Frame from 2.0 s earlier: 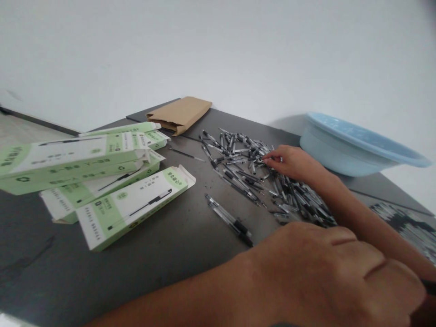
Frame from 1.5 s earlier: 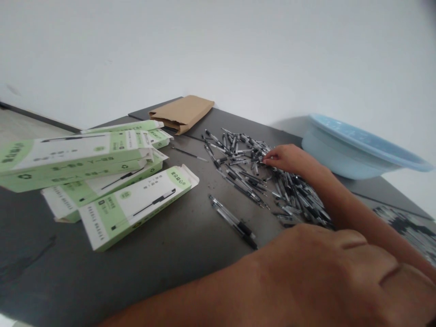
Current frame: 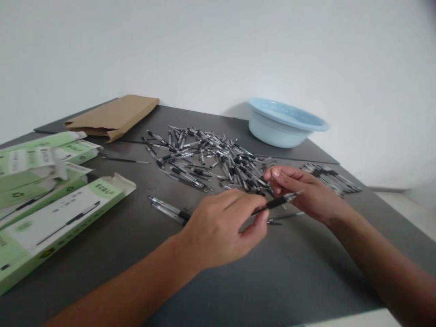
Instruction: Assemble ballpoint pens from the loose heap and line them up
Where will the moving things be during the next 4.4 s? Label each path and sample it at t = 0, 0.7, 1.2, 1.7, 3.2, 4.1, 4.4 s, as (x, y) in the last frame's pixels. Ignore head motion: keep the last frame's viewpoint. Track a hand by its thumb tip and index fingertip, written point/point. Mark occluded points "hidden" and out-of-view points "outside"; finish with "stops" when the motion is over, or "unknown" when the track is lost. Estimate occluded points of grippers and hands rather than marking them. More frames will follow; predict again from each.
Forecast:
clear pen with black grip: (271, 204) (269, 211) (269, 213) (269, 213) (267, 219) (272, 222) (269, 225)
silver cone pen tip: (267, 174) (302, 187) (303, 194) (296, 195) (277, 200) (280, 195) (279, 200)
left hand: (262, 213)/(266, 212) (262, 218)/(268, 215) (261, 220)/(267, 217) (260, 217)/(265, 215) (265, 233)/(274, 231) (274, 232)/(280, 242) (274, 236)/(277, 245)
right hand: (272, 172)/(264, 179) (307, 182)/(294, 180) (302, 196)/(300, 186) (294, 197)/(291, 187) (290, 208)/(281, 201) (293, 205)/(264, 199) (282, 212)/(276, 203)

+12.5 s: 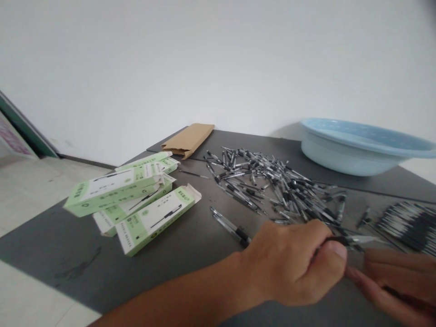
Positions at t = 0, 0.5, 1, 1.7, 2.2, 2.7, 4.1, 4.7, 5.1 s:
clear pen with black grip: (335, 242) (332, 229) (319, 217) (332, 237) (316, 217) (307, 209) (307, 207) stops
silver cone pen tip: (368, 239) (360, 222) (343, 210) (356, 235) (333, 212) (322, 202) (319, 200) stops
left hand: (344, 253)/(331, 261) (338, 243)/(331, 245) (322, 227)/(321, 223) (331, 244)/(321, 257) (315, 225)/(310, 239) (309, 214)/(306, 230) (308, 211)/(303, 228) stops

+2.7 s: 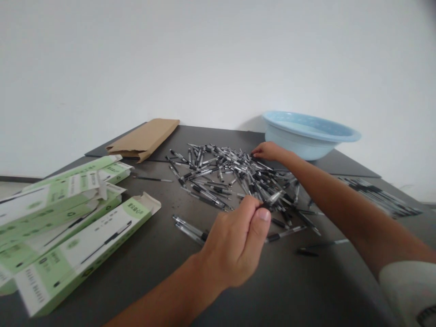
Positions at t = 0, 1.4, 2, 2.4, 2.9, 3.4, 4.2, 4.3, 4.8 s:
clear pen with black grip: (264, 206) (264, 203) (265, 204) (264, 202) (262, 201) (255, 204) (283, 237) (275, 225) (260, 208)
silver cone pen tip: (277, 196) (275, 194) (275, 195) (273, 193) (272, 193) (266, 189) (301, 220) (287, 204) (267, 187)
clear pen cap: hidden hidden hidden hidden (289, 173) (295, 186) (324, 249) (311, 230) (284, 203)
left hand: (266, 212)/(264, 227) (265, 209)/(263, 225) (266, 208)/(264, 224) (264, 207)/(261, 224) (263, 206)/(261, 222) (266, 207)/(257, 223) (318, 254)/(318, 261) (309, 238)/(308, 244) (289, 209)/(284, 214)
right hand: (253, 158)/(252, 153) (255, 158)/(255, 154) (289, 177)/(283, 176) (290, 171)/(288, 167) (290, 172)/(290, 170) unknown

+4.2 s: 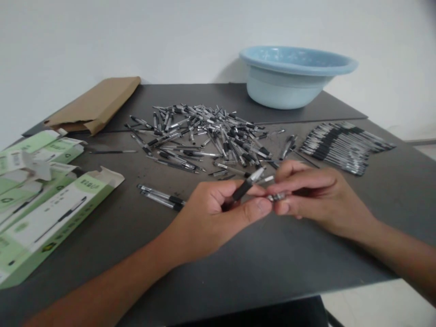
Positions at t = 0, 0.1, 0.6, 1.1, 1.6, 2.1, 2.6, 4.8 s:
clear pen with black grip: (240, 192) (231, 181) (217, 166) (225, 174) (253, 202) (241, 191) (233, 189) (240, 192)
silver cone pen tip: (260, 172) (246, 157) (223, 141) (234, 151) (266, 182) (248, 167) (240, 164) (256, 163)
clear pen cap: (276, 197) (267, 181) (243, 157) (256, 169) (287, 206) (276, 191) (274, 195) (286, 204)
black pen cap clip: (273, 198) (273, 198) (271, 198) (279, 188) (300, 176) (297, 193) (286, 200) (294, 214)
left hand: (270, 202)/(273, 208) (263, 188)/(264, 194) (247, 163)/(245, 169) (255, 177)/(255, 181) (287, 209)/(285, 221) (278, 202)/(270, 203) (280, 210)/(262, 203) (287, 217)/(274, 215)
right hand: (275, 210)/(271, 182) (284, 197)/(278, 163) (278, 206)/(266, 199) (281, 199)/(276, 191) (301, 191)/(281, 159) (303, 207)/(302, 183) (300, 212)/(304, 183) (307, 219)/(302, 200)

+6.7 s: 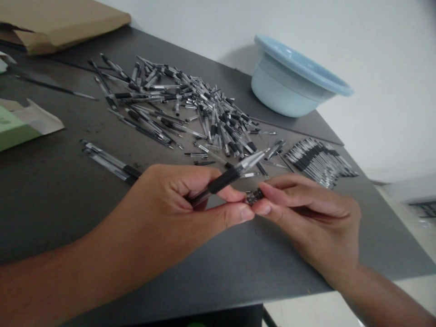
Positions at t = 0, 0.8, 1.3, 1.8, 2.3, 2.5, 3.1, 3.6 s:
clear pen with black grip: (222, 182) (215, 176) (214, 175) (211, 171) (215, 171) (214, 171) (223, 208) (233, 201)
silver cone pen tip: (258, 156) (237, 146) (234, 146) (230, 142) (233, 145) (232, 143) (242, 195) (255, 188)
clear pen cap: (251, 197) (253, 204) (253, 205) (253, 199) (250, 205) (256, 202) (305, 165) (301, 179)
black pen cap clip: (258, 194) (258, 202) (256, 203) (255, 202) (251, 209) (256, 206) (303, 175) (306, 182)
left hand: (255, 212)/(253, 213) (257, 217)/(249, 217) (258, 217)/(241, 221) (255, 213)/(234, 213) (253, 217)/(237, 217) (256, 215)/(237, 215) (231, 197)/(194, 246) (234, 197)/(211, 245)
right hand: (249, 215)/(261, 194) (255, 220)/(261, 195) (253, 227)/(266, 195) (252, 216)/(262, 187) (253, 220)/(261, 193) (248, 229)/(266, 167) (303, 175)/(305, 148) (291, 191)/(309, 150)

